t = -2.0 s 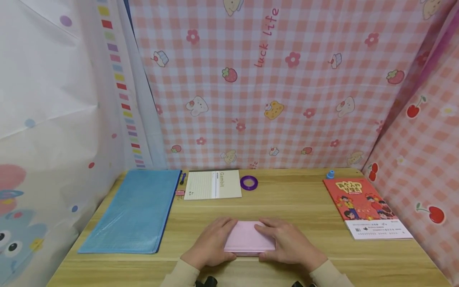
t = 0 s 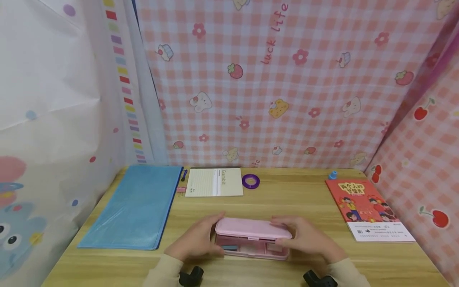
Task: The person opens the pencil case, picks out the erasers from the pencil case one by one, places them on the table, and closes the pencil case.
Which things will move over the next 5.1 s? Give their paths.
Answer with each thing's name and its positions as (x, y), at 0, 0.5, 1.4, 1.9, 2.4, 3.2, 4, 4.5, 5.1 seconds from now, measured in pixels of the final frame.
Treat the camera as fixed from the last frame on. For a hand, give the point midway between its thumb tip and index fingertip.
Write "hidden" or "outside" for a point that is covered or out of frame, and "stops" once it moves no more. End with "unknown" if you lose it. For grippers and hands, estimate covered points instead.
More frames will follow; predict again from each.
pink pencil case: (252, 238) (253, 238) (253, 228) (252, 227) (255, 225) (260, 225) stops
left hand: (224, 227) (223, 227) (222, 224) (222, 225) (225, 224) (229, 225) (238, 226) (240, 229) (241, 229)
right hand: (269, 227) (279, 221) (281, 201) (280, 201) (282, 208) (285, 222) (283, 236) stops

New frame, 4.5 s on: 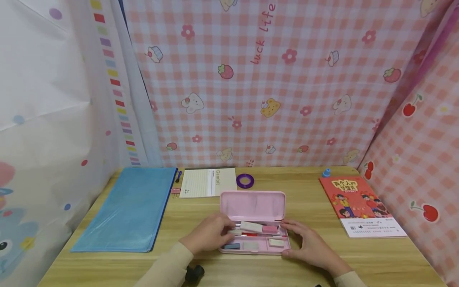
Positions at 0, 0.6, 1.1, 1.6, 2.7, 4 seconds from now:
small white eraser: (235, 231) (234, 232) (232, 227) (207, 217) (190, 210) hidden
left hand: (234, 229) (235, 229) (232, 225) (209, 216) (194, 207) (208, 208)

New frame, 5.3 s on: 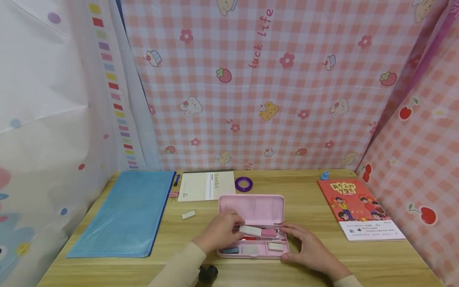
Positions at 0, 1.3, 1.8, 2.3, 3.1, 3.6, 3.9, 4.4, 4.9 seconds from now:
long white eraser: (250, 230) (249, 232) (242, 228) (216, 224) (177, 225) (175, 227) stops
left hand: (243, 226) (243, 228) (235, 225) (210, 221) (175, 222) (172, 224) (172, 225) (173, 225) (188, 222)

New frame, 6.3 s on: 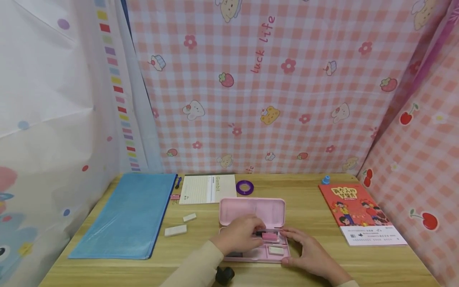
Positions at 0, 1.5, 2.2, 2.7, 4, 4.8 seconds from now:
pink eraser: (270, 237) (269, 238) (259, 231) (234, 224) (191, 234) (190, 238)
left hand: (261, 232) (263, 233) (252, 227) (229, 221) (189, 231) (189, 234)

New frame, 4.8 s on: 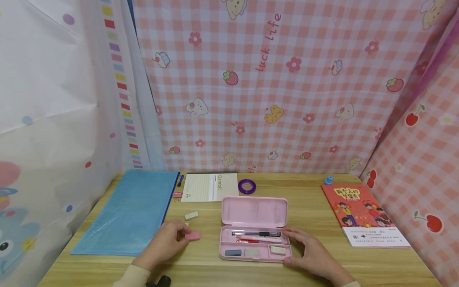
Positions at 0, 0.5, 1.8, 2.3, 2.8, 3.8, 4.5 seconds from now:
left hand: (191, 232) (191, 233) (222, 237) (234, 247) (233, 248) (233, 246) (230, 239)

